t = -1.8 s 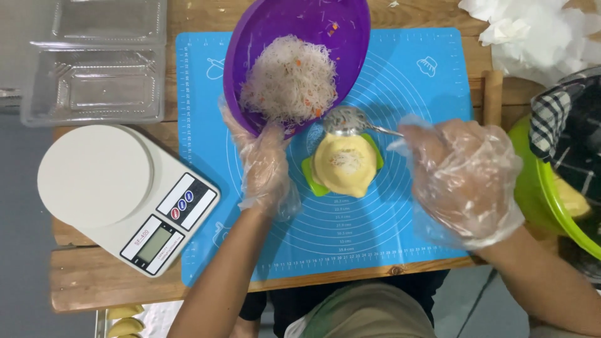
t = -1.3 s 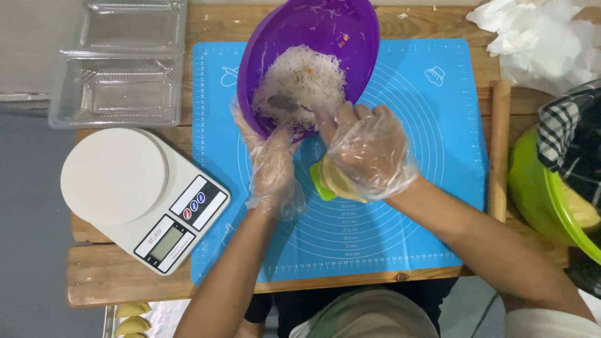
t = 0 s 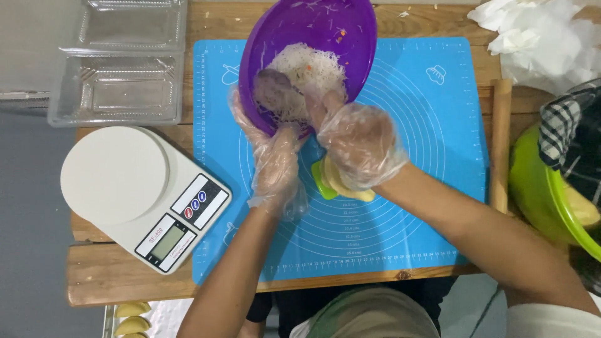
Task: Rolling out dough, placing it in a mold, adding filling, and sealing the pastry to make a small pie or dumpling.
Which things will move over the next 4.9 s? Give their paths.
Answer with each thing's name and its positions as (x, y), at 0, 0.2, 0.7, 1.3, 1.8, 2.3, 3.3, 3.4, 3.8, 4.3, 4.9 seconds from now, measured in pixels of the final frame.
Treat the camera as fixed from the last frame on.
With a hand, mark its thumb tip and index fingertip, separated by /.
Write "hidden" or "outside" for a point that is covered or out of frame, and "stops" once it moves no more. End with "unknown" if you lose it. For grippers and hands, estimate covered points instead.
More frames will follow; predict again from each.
purple bowl of noodle filling: (308, 64) (303, 61) (308, 63) (305, 63) (306, 63) (307, 64) (305, 60) (306, 61) (308, 62) (304, 60) (297, 56)
metal spoon: (293, 93) (290, 109) (287, 109) (297, 119) (288, 110) (310, 106) (319, 120) (321, 119) (314, 123) (336, 86) (371, 99)
left hand: (294, 126)/(236, 86) (291, 126)/(235, 94) (293, 120)/(233, 84) (292, 125)/(242, 80) (291, 120)/(241, 78) (295, 116)/(243, 83) (293, 117)/(248, 83) (293, 114)/(247, 81) (285, 121)/(248, 86) (278, 110)/(246, 81) (274, 107)/(238, 80)
right hand: (352, 117)/(363, 131) (338, 126)/(341, 133) (315, 121)/(296, 110) (348, 145)/(331, 154) (320, 122)/(304, 113) (342, 114)/(320, 106) (374, 146)/(372, 131) (378, 138)/(368, 121) (343, 121)/(327, 124) (388, 103)/(355, 83) (425, 126)/(392, 105)

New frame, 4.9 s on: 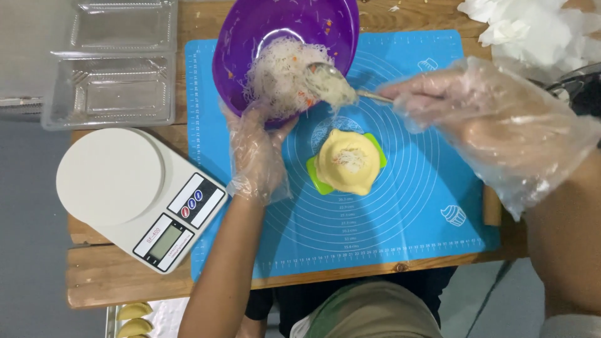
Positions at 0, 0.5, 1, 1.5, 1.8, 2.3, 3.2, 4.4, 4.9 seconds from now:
purple bowl of noodle filling: (285, 52) (267, 42) (270, 36) (270, 27) stops
metal spoon: (359, 92) (375, 160) (390, 146) (294, 48) (287, 41) stops
left hand: (264, 104)/(227, 78) (262, 81)/(222, 68) (261, 64)/(201, 71) (265, 64)/(205, 66) (260, 77)/(227, 64) (270, 85)/(243, 72) (295, 110)/(254, 93) (336, 153)/(338, 124) (345, 164)/(347, 114)
right hand: (413, 117)/(381, 98) (442, 190)/(409, 172) (431, 172)/(412, 150) (320, 55)/(313, 41) (372, 103)/(354, 90) (372, 174)/(352, 148) (359, 188)/(346, 153) (372, 169)/(361, 135) (408, 156)/(419, 103)

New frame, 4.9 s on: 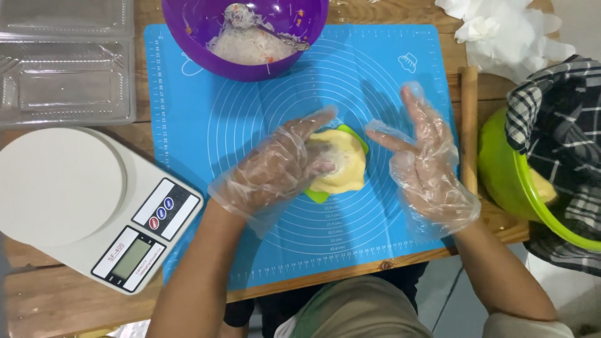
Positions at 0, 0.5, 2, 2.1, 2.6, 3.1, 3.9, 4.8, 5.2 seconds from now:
green dumpling mold: (334, 164) (334, 164) (340, 156) (339, 161) (346, 172) (346, 149) (354, 118) (348, 122) (355, 121)
round yellow dough wrapper: (336, 162) (336, 162) (340, 156) (338, 162) (343, 172) (348, 151) (352, 119) (346, 119) (353, 118)
left hand: (333, 164)/(333, 110) (311, 160)/(323, 111) (322, 186)/(301, 153) (328, 201)/(304, 161) (323, 201)/(313, 153) (339, 163)/(315, 127) (356, 136)/(332, 94) (358, 147)/(329, 96) (360, 155)/(336, 98)
right hand: (400, 155)/(410, 100) (357, 168)/(354, 126) (422, 113)/(381, 127) (416, 115)/(377, 124) (395, 145)/(374, 135) (381, 149)/(381, 118) (375, 122)/(389, 88) (361, 139)/(370, 115) (359, 139)/(370, 112)

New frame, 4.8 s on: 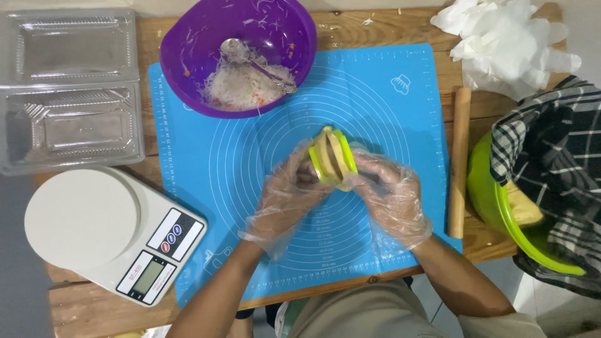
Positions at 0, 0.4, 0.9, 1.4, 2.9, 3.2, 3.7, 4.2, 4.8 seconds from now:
green dumpling mold: (332, 160) (339, 160) (349, 165) (359, 202) (363, 210) (365, 210) (364, 205) (371, 210) (371, 201)
round yellow dough wrapper: (332, 156) (338, 156) (347, 156) (360, 197) (364, 211) (364, 211) (359, 206) (369, 210) (366, 201)
left hand: (339, 186)/(315, 137) (342, 193)/(321, 139) (343, 187)/(305, 139) (377, 208)/(351, 185) (373, 221)/(361, 202) (373, 217)/(364, 211) (374, 208)/(363, 199) (383, 220)/(357, 203) (377, 207)/(363, 192)
right hand: (343, 178)/(351, 157) (341, 179)/(350, 155) (342, 189)/(362, 153) (354, 195)/(359, 181) (384, 160)/(360, 177) (389, 159)/(363, 181) (405, 154)/(355, 176) (384, 164)/(370, 180) (406, 146)/(371, 164)

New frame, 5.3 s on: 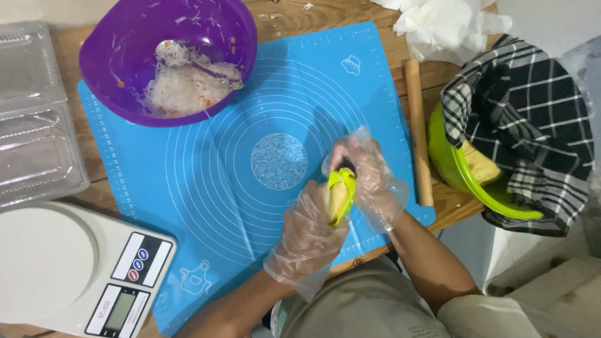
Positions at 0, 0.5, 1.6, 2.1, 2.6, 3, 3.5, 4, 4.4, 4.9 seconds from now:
green dumpling mold: (341, 195) (338, 189) (312, 172) (315, 182) (263, 159) (293, 169) (312, 183) (303, 170) (298, 170) (296, 170)
round yellow dough wrapper: (336, 198) (335, 192) (315, 158) (307, 172) (308, 177) (308, 181) (308, 186) hidden hidden hidden
thin strip of excess dough: hidden hidden hidden hidden (338, 246) (362, 169) (369, 146) stops
left hand: (337, 206)/(330, 188) (346, 199)/(329, 182) (323, 168)/(318, 152) (322, 188)/(314, 154) (263, 139)/(250, 131) (314, 174)/(292, 150) (334, 202)/(315, 177) (321, 171)/(296, 138) (330, 185)/(284, 135) (330, 180)/(283, 134)
right hand: (345, 135)/(329, 168) (363, 124)/(324, 161) (361, 146)/(328, 147) (324, 165)/(329, 156) (340, 218)/(333, 227) (355, 145)/(345, 147) (310, 180)/(322, 139) (322, 167)/(306, 148) (300, 194)/(296, 152) (306, 181)/(297, 152)

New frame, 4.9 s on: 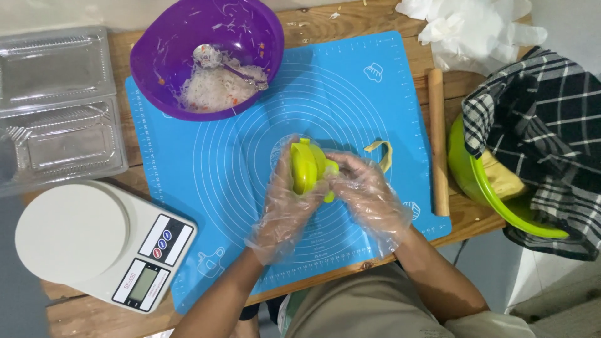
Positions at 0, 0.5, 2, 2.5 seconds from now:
green dumpling mold: (313, 169) (312, 169) (332, 182) (322, 180)
round yellow dough wrapper: hidden (314, 170) hidden (334, 160)
left hand: (344, 180)/(303, 134) (315, 159)/(298, 129) (353, 207)/(330, 163) (336, 200)/(310, 150)
right hand: (322, 181)/(316, 152) (324, 165)/(326, 151) (329, 179)/(322, 151) (329, 164)/(320, 148)

